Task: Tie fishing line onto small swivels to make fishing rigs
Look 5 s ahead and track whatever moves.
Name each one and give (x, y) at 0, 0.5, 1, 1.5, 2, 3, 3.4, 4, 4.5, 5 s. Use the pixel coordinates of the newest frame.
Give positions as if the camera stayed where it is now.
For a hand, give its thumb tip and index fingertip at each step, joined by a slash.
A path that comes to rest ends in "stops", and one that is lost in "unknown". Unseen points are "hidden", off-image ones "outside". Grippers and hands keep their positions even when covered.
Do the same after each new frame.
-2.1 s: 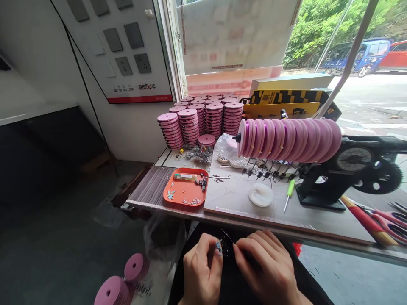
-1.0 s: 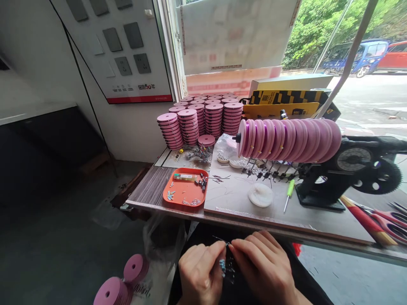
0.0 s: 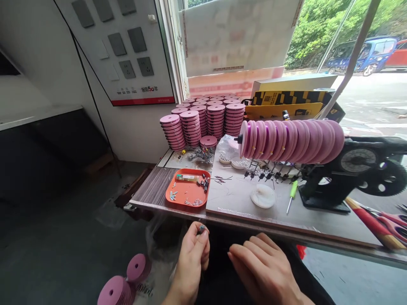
bundle of thin wires with small blue-grey fittings: (201, 230) (208, 232) (208, 232) (206, 230) (208, 235) (148, 201) (161, 210) (181, 224) (198, 236) (199, 232)
thin dark fishing line with stiff tip: (223, 246) (222, 240) (222, 240) (222, 241) (223, 237) hidden hidden hidden hidden hidden
left hand: (210, 227)/(205, 241) (213, 231)/(210, 242) (214, 231)/(211, 241) (214, 230)/(209, 241) (216, 236)/(213, 248) (168, 198)/(166, 214) (174, 193)/(175, 194) (188, 188)/(186, 185) (222, 243)/(210, 242) (222, 240)/(209, 236)
right hand: (236, 249)/(232, 259) (237, 248)/(234, 260) (236, 248)/(234, 261) (236, 249)/(233, 262) (236, 244)/(236, 260) (235, 259)/(241, 283) (232, 256)/(227, 262) (237, 264)/(232, 264) (242, 249)/(236, 257) (243, 240)/(237, 250)

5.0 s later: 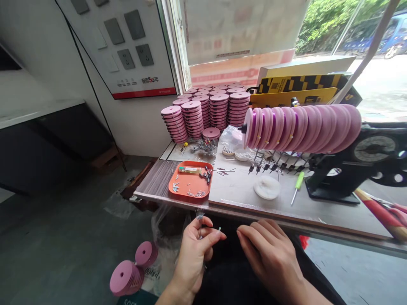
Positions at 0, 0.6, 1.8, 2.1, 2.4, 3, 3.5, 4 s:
bundle of thin wires with small blue-grey fittings: (200, 221) (200, 220) (200, 216) (210, 221) (214, 224) stops
left hand: (223, 229)/(210, 225) (223, 229)/(210, 225) (223, 220)/(220, 227) (215, 221)/(216, 224) (218, 223)/(214, 233) (218, 226)/(216, 234) stops
right hand: (244, 229)/(238, 239) (243, 230)/(237, 239) (238, 234)/(234, 242) (240, 235)/(235, 241) (242, 232)/(237, 239) (241, 236)/(237, 245) stops

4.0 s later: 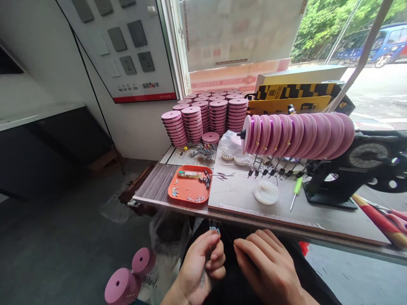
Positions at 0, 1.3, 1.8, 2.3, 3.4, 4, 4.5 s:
bundle of thin wires with small blue-grey fittings: (214, 231) (214, 241) (177, 227) (198, 226) (210, 252) (175, 215) (205, 224)
thin dark fishing line with stiff tip: (229, 238) (228, 239) (223, 242) (218, 245) (225, 241) (224, 235) (223, 230)
left hand: (221, 234)/(213, 242) (226, 238)/(225, 244) (180, 221)/(185, 241) (204, 227)/(203, 236) (222, 243)/(226, 246) (188, 211)/(190, 223) (214, 225)/(208, 238)
right hand: (241, 244)/(235, 252) (234, 237)/(232, 248) unknown

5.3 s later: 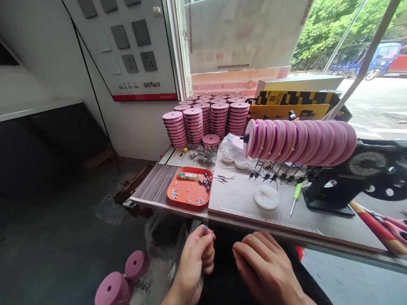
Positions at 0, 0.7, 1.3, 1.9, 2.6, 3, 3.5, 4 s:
bundle of thin wires with small blue-grey fittings: (206, 230) (205, 236) (188, 228) (206, 229) (208, 231) (209, 234) (215, 254) (203, 237)
thin dark fishing line with stiff tip: hidden hidden (219, 255) hidden hidden hidden (226, 233) (222, 253)
left hand: (216, 231)/(208, 241) (224, 241)/(222, 248) (196, 222)/(198, 242) (212, 227)/(207, 238) (214, 236)/(214, 238) (217, 240)/(216, 239) (217, 246)/(219, 243) (210, 234)/(216, 256)
right hand: (240, 247)/(235, 258) (240, 244)/(236, 255) (234, 250)/(237, 270) (238, 245)/(232, 254) (235, 248)/(230, 258) (236, 242)/(232, 252) (237, 240)/(232, 249) (230, 252)/(233, 266)

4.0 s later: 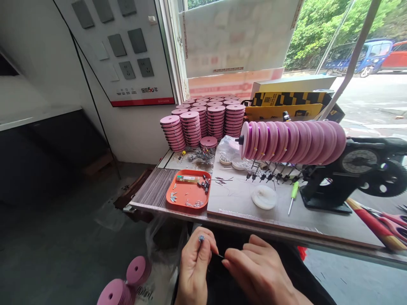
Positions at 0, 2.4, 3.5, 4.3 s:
bundle of thin wires with small blue-grey fittings: (202, 240) hidden (184, 180) (207, 238)
right hand: (229, 254)/(232, 269) (212, 254)/(205, 253) (230, 242)/(229, 253) (230, 248)/(228, 257)

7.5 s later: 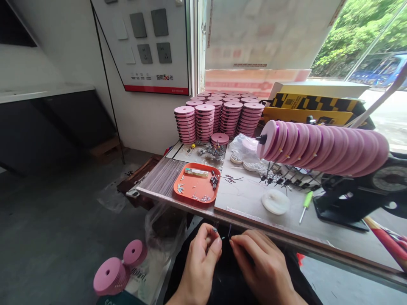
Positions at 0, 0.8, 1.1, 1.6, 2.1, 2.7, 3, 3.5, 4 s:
bundle of thin wires with small blue-grey fittings: (215, 232) (214, 240) (185, 225) (195, 231) (206, 243) (216, 231) (217, 232) stops
thin dark fishing line with stiff tip: (230, 233) (219, 241) (215, 244) (221, 243) (227, 241) (232, 240) (231, 242) stops
left hand: (222, 236)/(219, 243) (227, 239)/(228, 248) (186, 209)/(186, 227) (190, 211)/(191, 231) (206, 217)/(207, 239) (230, 238)/(228, 245) (232, 239)/(228, 249) stops
right hand: (238, 240)/(234, 251) (235, 244)/(229, 240) (239, 253)/(244, 278) (239, 244)/(235, 247) (236, 241)/(231, 247) (237, 238)/(231, 245) (237, 240)/(231, 246) (238, 241)/(232, 248) (238, 241)/(233, 250)

